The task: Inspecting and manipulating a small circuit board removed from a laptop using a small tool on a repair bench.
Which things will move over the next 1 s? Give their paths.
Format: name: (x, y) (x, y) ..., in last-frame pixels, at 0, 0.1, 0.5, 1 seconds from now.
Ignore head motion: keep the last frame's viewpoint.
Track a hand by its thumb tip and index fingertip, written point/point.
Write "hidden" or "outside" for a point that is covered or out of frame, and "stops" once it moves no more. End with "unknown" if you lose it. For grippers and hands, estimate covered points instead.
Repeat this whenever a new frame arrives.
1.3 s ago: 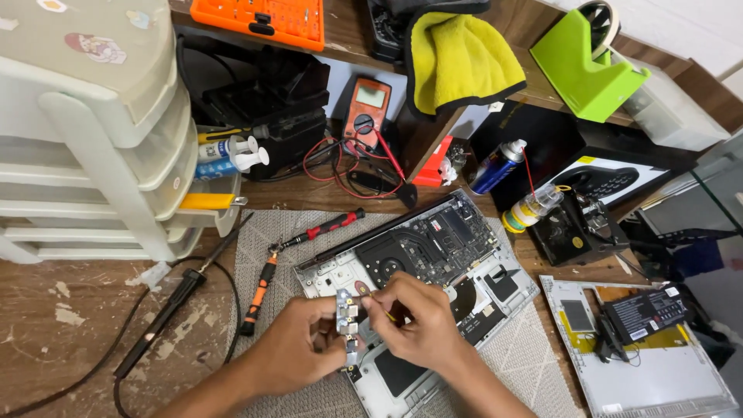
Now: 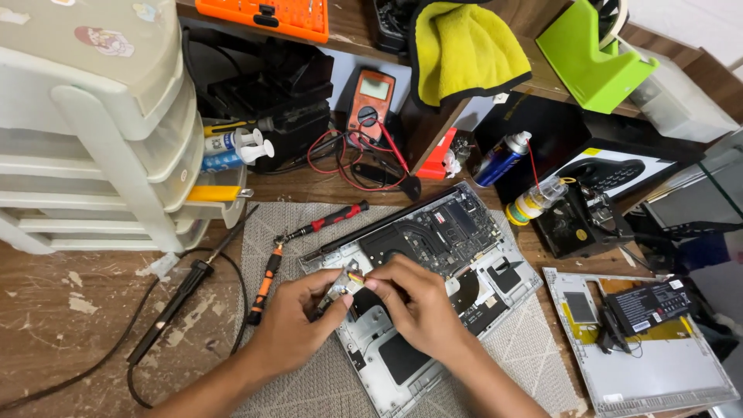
small yellow-handled tool: (358, 279) (362, 279) (365, 277) (377, 272)
right hand: (368, 286)/(364, 282) (371, 282)/(367, 280) (377, 282)/(373, 281) (383, 275)/(383, 275)

